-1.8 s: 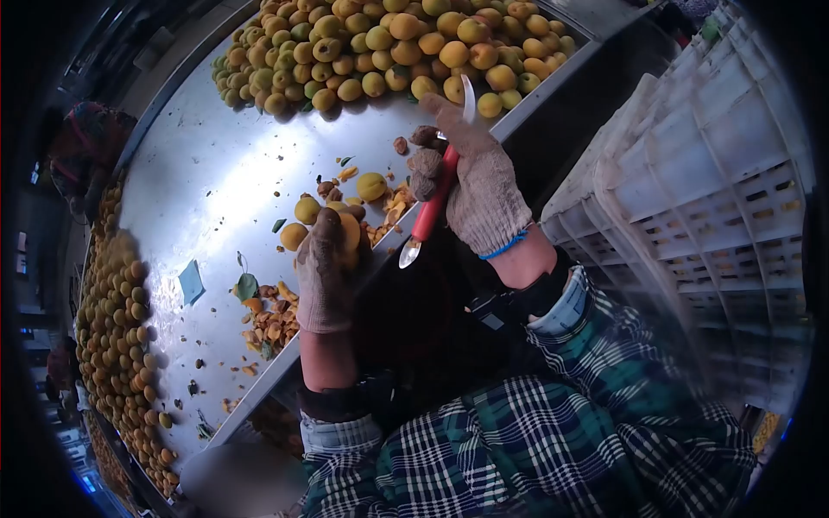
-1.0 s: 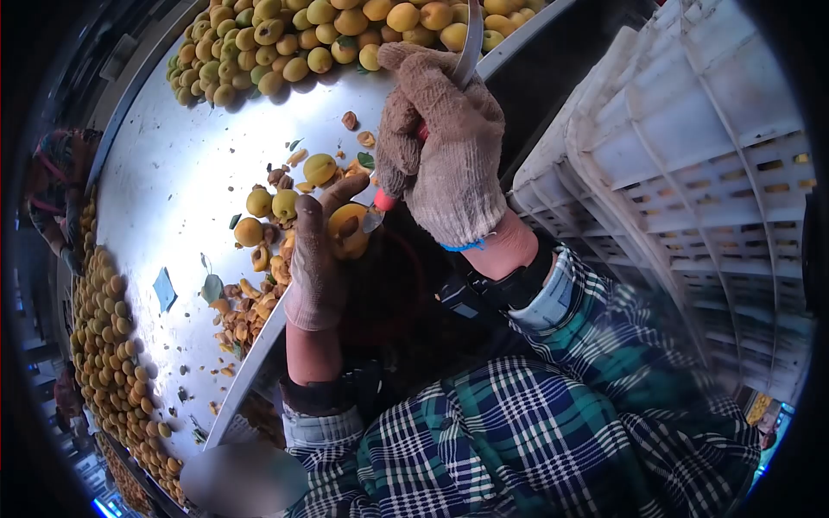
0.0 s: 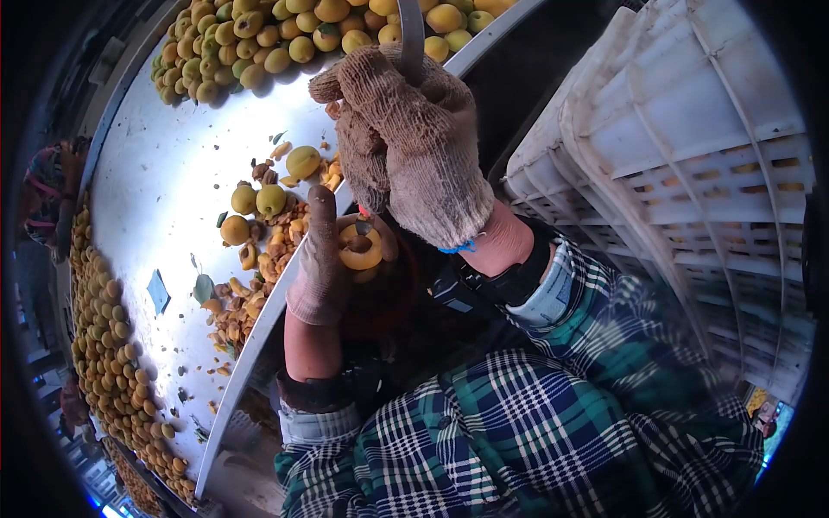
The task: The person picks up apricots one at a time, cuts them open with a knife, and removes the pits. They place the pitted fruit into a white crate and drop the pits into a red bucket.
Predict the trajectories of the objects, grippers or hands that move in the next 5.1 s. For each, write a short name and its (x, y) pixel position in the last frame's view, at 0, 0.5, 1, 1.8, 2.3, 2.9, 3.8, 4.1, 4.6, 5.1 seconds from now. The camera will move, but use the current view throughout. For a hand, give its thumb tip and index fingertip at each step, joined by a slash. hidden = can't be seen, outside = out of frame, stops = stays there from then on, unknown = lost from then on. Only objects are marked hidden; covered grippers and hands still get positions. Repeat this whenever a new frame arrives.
red-handled pitting knife: (391, 129) (359, 160) (366, 177) (323, 187) (370, 148) (384, 129) (453, 50) (444, 53) (321, 99) (311, 119)
halved orange apricot: (360, 247) (367, 264) (325, 253) (253, 235) (178, 297) (269, 480) hidden hidden hidden hidden
yellow-orange apricot: (236, 229) (236, 229) (236, 229) (236, 229) (236, 229) (236, 229) (236, 229) (238, 166) (246, 143) (284, 144)
left hand: (312, 185)/(385, 244) (352, 231)/(372, 217) (288, 200)/(345, 236) (217, 215)/(249, 200) (159, 277)/(159, 254) (230, 444)/(234, 439) (178, 258)/(173, 233) (249, 157)/(234, 149) (204, 127)/(262, 110) (231, 117)/(276, 101)
right hand: (354, 62)/(334, 96) (334, 86)/(303, 128) (382, 77)/(349, 102) (296, 187)/(305, 166) (333, 89)/(337, 101) (346, 52)/(340, 47) (459, 1)/(447, 11) (460, 5)/(434, 10) (302, 88)/(303, 70) (299, 133)/(305, 79)

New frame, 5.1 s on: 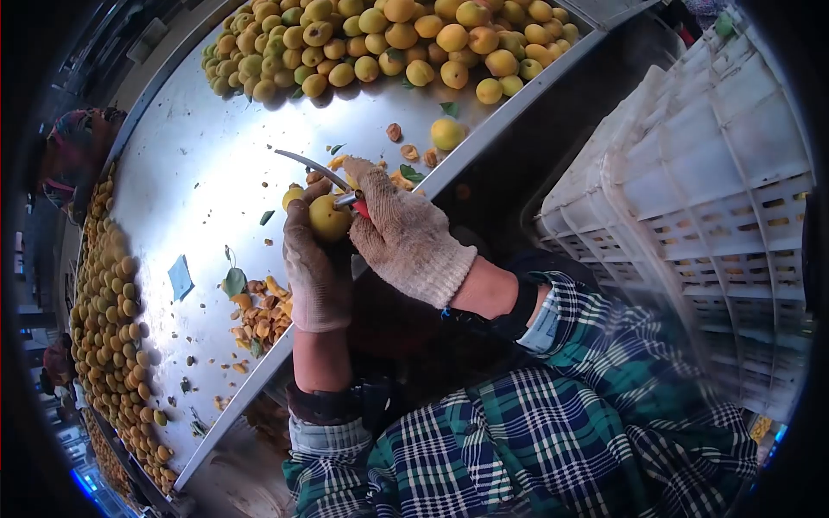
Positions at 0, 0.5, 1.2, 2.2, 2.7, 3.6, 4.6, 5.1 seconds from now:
red-handled pitting knife: (363, 207) (361, 226) (356, 260) (345, 219) (333, 237) (342, 235) (383, 214) (390, 213)
yellow-orange apricot: (329, 218) (331, 228) (302, 236) (302, 204) (279, 211) (306, 208) (357, 211) (362, 217)
left hand: (286, 200)/(324, 183) (297, 211)/(330, 201) (264, 215)/(305, 202) (276, 212)/(297, 185) (242, 222)/(286, 193) (284, 206)/(318, 198) (382, 223)/(355, 201) (380, 226)/(364, 204)
right hand: (353, 220)/(354, 169) (357, 237)/(355, 192) (345, 277)/(339, 239) (334, 242)/(350, 180) (333, 255)/(341, 186) (338, 243)/(344, 181) (361, 221)/(372, 199) (366, 228)/(361, 202)

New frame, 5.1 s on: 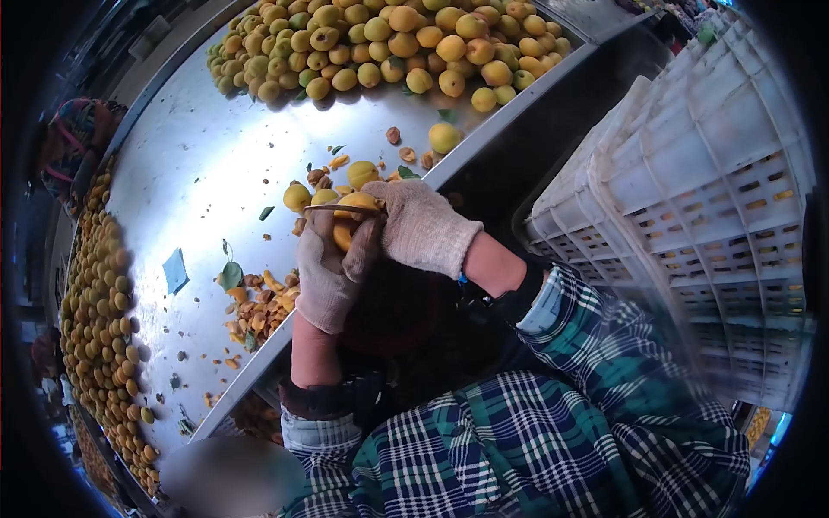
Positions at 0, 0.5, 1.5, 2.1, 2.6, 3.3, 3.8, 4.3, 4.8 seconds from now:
red-handled pitting knife: (383, 214) (382, 206) (436, 161) (479, 144) (464, 151) (445, 165) (455, 156) (448, 162) (428, 166)
yellow-orange apricot: (355, 219) (343, 219) (345, 226) (397, 240) (396, 252) (360, 234) (261, 250) (200, 418) hidden
left hand: (374, 225)/(359, 204) (324, 204)/(344, 196) (316, 200)/(348, 184) (371, 202)/(387, 201) (367, 205)/(398, 227) (323, 198)/(357, 205) (275, 204)/(263, 238) (209, 413)/(209, 414) (191, 442)/(195, 439)
right hand: (360, 227)/(355, 203) (360, 247)/(365, 224) (408, 107)/(400, 127) (468, 88)/(438, 100) (464, 93)/(434, 122) (474, 102)/(452, 118) (454, 88)/(446, 108) (439, 96)/(438, 115) (405, 122)/(403, 130)

